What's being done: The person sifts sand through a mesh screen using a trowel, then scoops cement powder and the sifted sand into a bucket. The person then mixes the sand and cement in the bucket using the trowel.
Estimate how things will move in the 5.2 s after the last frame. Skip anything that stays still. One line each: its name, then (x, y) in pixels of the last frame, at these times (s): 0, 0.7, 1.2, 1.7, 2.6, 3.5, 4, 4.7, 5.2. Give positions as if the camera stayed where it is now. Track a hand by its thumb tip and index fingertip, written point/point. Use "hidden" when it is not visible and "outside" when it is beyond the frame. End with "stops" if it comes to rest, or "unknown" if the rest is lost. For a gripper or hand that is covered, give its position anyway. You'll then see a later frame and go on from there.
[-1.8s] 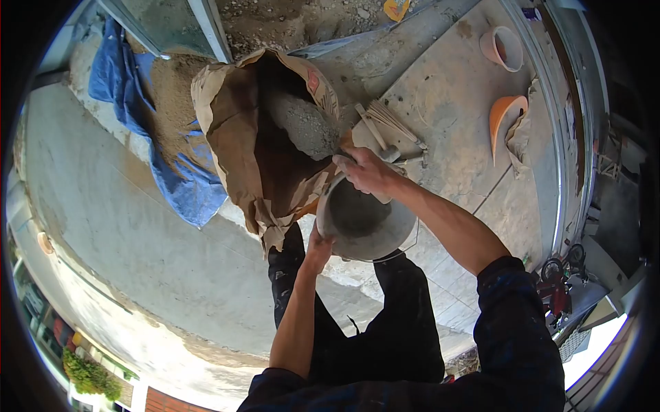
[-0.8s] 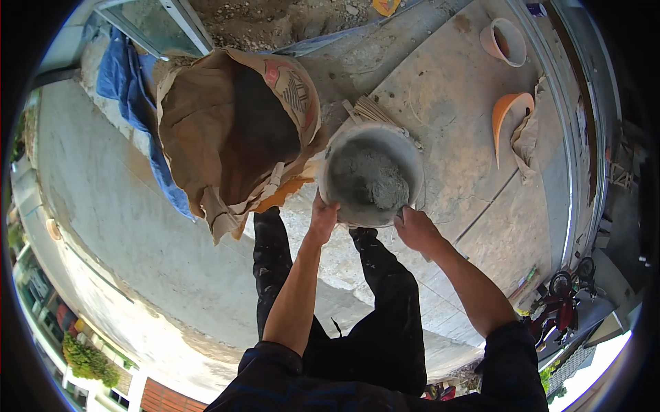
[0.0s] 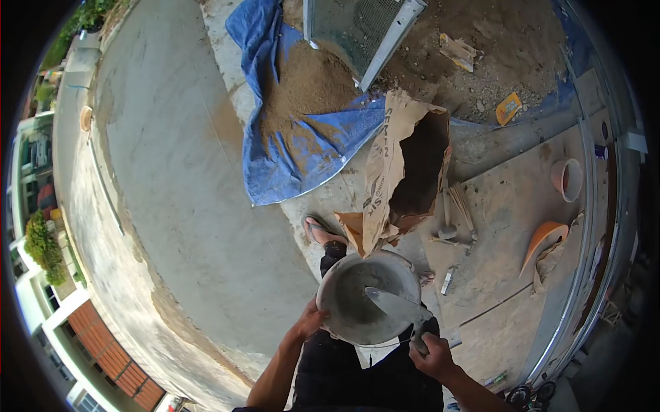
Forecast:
grey plastic bucket with wire handle: (369, 298) (252, 125) (275, 109) stops
steel trowel with wooden handle: (404, 311) (335, 123) (335, 104) (329, 106) (334, 111) (310, 97) (320, 92) (342, 105) (326, 90)
left hand: (329, 311)/(331, 291) (225, 139)/(229, 129) (250, 108)/(254, 110) (252, 100)/(259, 91) stops
right hand: (410, 343)/(422, 343) (328, 136)/(332, 143) (334, 106)/(333, 111) (326, 103)/(328, 110) (333, 116)/(336, 123) (310, 115)/(318, 114) (317, 87)/(318, 93) (340, 117)/(348, 122) (325, 87)/(325, 93)

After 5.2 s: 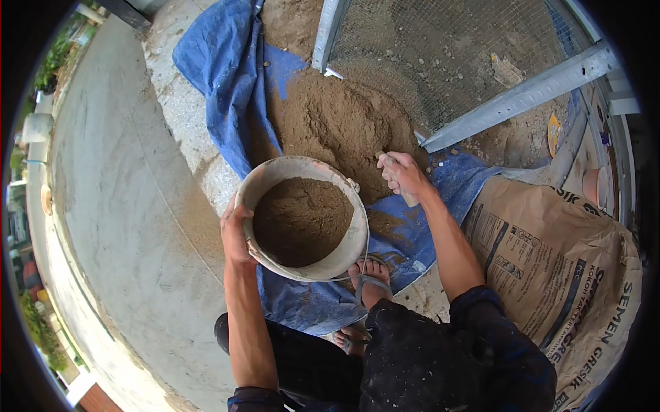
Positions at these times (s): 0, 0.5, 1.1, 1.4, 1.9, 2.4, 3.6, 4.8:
grey plastic bucket with wire handle: (302, 218) (302, 218) (298, 222) (299, 220) (298, 222) (288, 233) (288, 244) (291, 245)
steel trowel with wooden handle: (384, 161) (400, 174) (381, 148) (395, 144) (366, 157) (297, 193) (293, 208) (321, 200)
left hand: (247, 210)/(256, 181) (247, 210)/(255, 183) (246, 216)/(252, 187) (247, 212)/(254, 185) (246, 212)/(252, 186) (246, 221)/(249, 196) (243, 246)/(243, 214) (253, 247)/(247, 217)
right hand: (383, 156)/(383, 167) (410, 212)/(419, 215) (388, 166)/(396, 169) (397, 165)/(407, 169) (382, 173)/(386, 183) (343, 210)/(342, 197) (333, 235)/(339, 223) (343, 208)/(355, 195)

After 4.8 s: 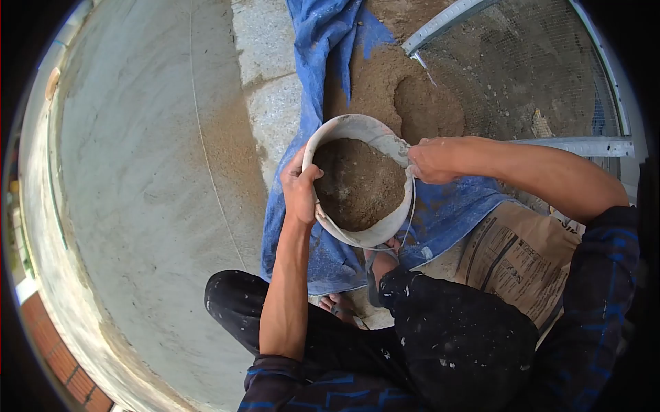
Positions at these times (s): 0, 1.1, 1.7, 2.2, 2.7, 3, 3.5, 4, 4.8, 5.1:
steel trowel with wooden handle: (396, 152) (373, 156) (396, 163) (386, 185) (383, 160) (400, 136) (406, 212) (376, 202) (381, 171) (379, 130)
left hand: (317, 168)/(320, 138) (311, 164)/(315, 136) (321, 161)/(322, 133) (315, 162)/(318, 133) (312, 163)/(316, 135) (315, 166)/(320, 137) (312, 163)/(317, 134) (310, 161)/(315, 133) (312, 155)/(318, 129) (318, 156)/(324, 131)
right hand: (418, 166)/(427, 160) (404, 183)/(403, 174) (411, 176)/(418, 177) (427, 209)/(424, 199) (408, 191)/(410, 182) (434, 173)/(436, 167) (408, 224)/(409, 222) (404, 207)/(397, 214) (429, 193)/(427, 183) (424, 162)/(420, 156)

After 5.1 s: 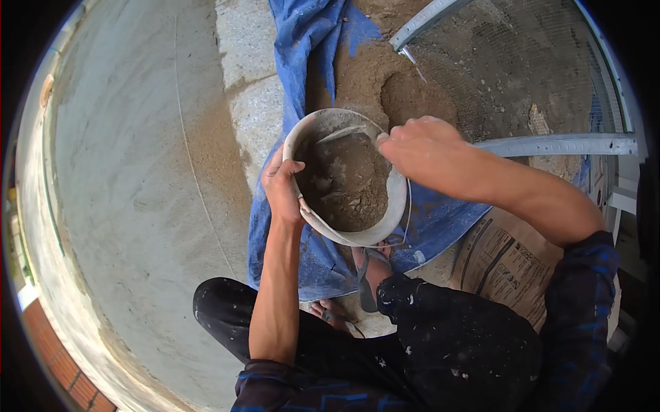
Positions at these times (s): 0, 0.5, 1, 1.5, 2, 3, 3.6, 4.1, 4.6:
grey plastic bucket with wire handle: (344, 178) (346, 176) (349, 179) (358, 187) (356, 184) (339, 171) (345, 182) (338, 190) (336, 187)
steel trowel with wooden handle: (359, 132) (377, 155) (381, 166) (402, 193) (382, 218) (373, 142) (385, 176) (446, 131) (418, 133)
left hand: (295, 162)/(302, 134) (301, 165)/(306, 137) (305, 168)/(308, 135) (318, 173)/(320, 138) (314, 171)/(315, 137) (290, 166)/(297, 135) (291, 176)/(297, 145) (282, 188)/(282, 163) (279, 176)/(281, 158)
right hand: (409, 166)/(404, 159) (413, 185)/(409, 177) (408, 203)/(408, 194) (410, 213)/(419, 214) (393, 214)/(394, 226) (417, 189)/(415, 178) (415, 208)/(413, 200) (454, 146)/(456, 159) (432, 157)/(430, 170)

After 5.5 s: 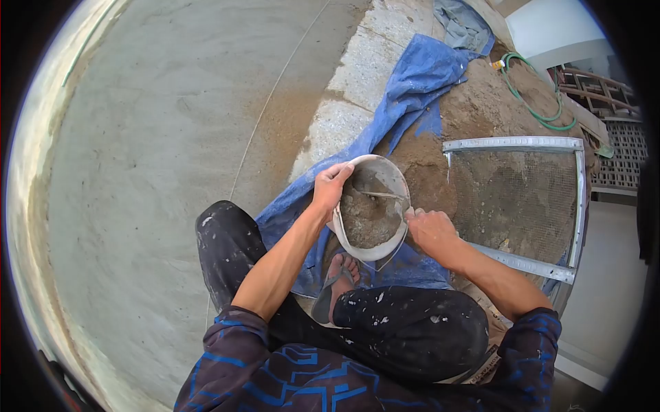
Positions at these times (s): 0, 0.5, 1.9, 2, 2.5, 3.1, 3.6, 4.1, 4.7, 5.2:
steel trowel with wooden handle: (390, 197) (389, 204) (384, 248) (384, 243) (411, 217) (410, 198) (394, 230) (376, 236) (380, 221) (376, 226)
left hand: (351, 164)/(357, 165) (359, 164)/(365, 164) (365, 164)/(366, 162) (363, 164)/(365, 162) (356, 162)/(360, 161) (358, 162)/(362, 161) (360, 161)/(361, 159) (361, 159)/(365, 158) (351, 158)/(356, 158) (348, 161)/(353, 162)
right hand: (415, 220)/(416, 216) (411, 229)/(408, 219) (388, 250)/(381, 257) (392, 245)/(385, 251) (427, 232)/(428, 245) (431, 221)/(431, 214) (397, 247)/(399, 238) (391, 237)/(389, 243) (394, 228)/(400, 241) (391, 227)/(394, 244)

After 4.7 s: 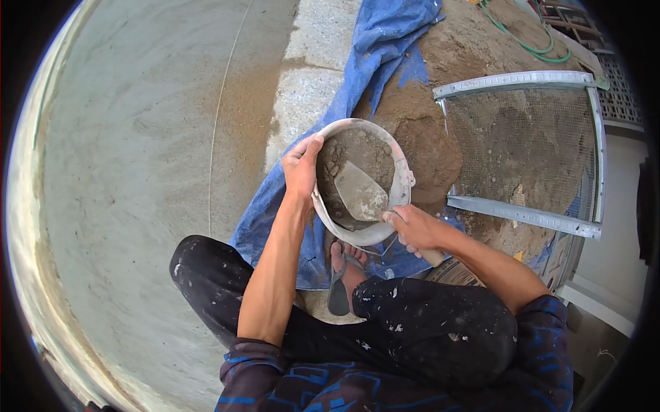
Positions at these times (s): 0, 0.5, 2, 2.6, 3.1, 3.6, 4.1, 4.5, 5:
steel trowel with wooden handle: (373, 203) (369, 211) (388, 197) (389, 152) (381, 181) (393, 149) (390, 193) (395, 194) (392, 217)
left hand: (321, 135)/(329, 132) (320, 140)/(327, 137) (324, 139)/(330, 136) (314, 144)/(322, 141) (324, 148)/(329, 143) (334, 150)/(339, 145) (325, 149)/(328, 143) (336, 152)/(339, 146) (330, 150)/(333, 143)
right hand: (392, 210)/(401, 222) (387, 209)/(394, 229) (418, 219)/(423, 214) (418, 163)/(424, 188) (400, 196)/(410, 217) (416, 166)/(435, 185) (422, 219)/(433, 222) (403, 201)/(414, 216) (391, 209)/(394, 229)

